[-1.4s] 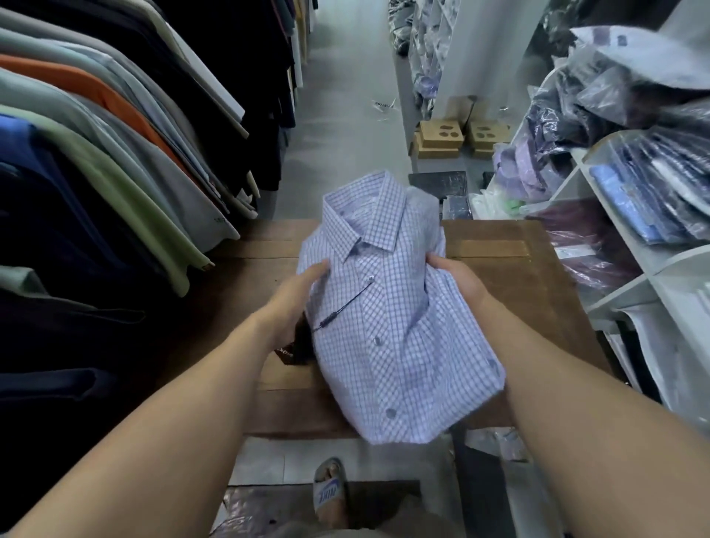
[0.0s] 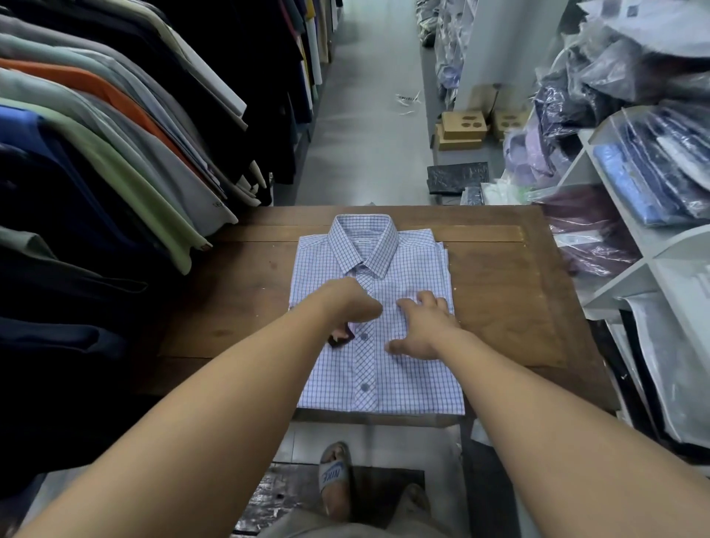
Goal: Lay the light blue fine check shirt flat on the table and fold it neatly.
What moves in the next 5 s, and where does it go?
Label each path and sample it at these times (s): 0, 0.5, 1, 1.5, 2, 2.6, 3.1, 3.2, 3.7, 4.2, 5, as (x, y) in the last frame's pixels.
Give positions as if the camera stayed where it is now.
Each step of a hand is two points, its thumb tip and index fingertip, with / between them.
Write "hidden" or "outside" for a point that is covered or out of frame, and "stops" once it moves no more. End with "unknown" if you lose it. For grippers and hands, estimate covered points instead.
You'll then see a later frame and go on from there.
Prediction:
light blue fine check shirt: (373, 316) (373, 314) (371, 318) (372, 321) (375, 329) (376, 327) (375, 319) (374, 317) (368, 321) (367, 324) (628, 305)
left hand: (364, 307)/(350, 311) (334, 388)/(327, 300) (329, 378)/(275, 340) (313, 381)/(285, 377) (294, 368)/(288, 374) (310, 275)/(302, 287) (317, 264)/(299, 257) (317, 260)/(300, 253) (318, 258)/(301, 264) (314, 257)/(313, 263) (610, 174)/(607, 169)
right hand: (386, 345)/(401, 299) (400, 401)/(404, 300) (407, 368)/(448, 316) (442, 372)/(448, 376) (458, 363)/(469, 361) (433, 284)/(444, 288) (440, 277)/(440, 277) (443, 271)/(442, 274) (436, 285)/(436, 294) (441, 292)/(442, 295) outside

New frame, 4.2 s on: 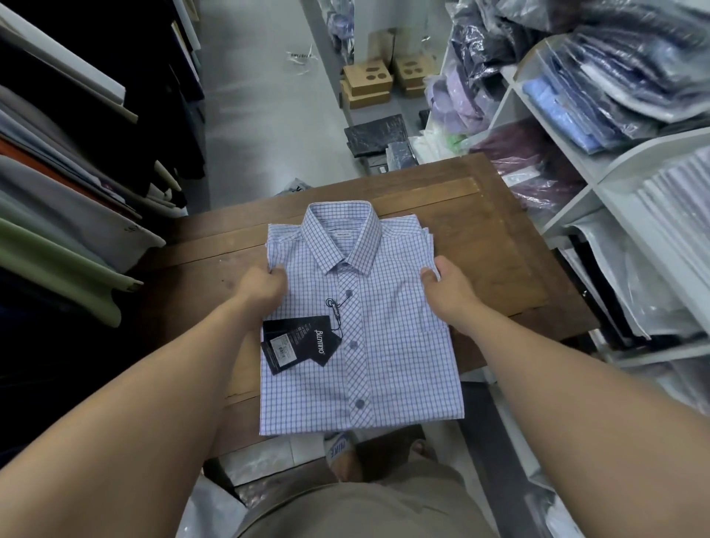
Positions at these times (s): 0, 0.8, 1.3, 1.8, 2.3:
light blue fine check shirt: (357, 318) (636, 242) outside outside outside
left hand: (278, 262)/(276, 269) (614, 111)/(598, 106) outside outside outside
right hand: (426, 265)/(424, 267) outside outside outside outside

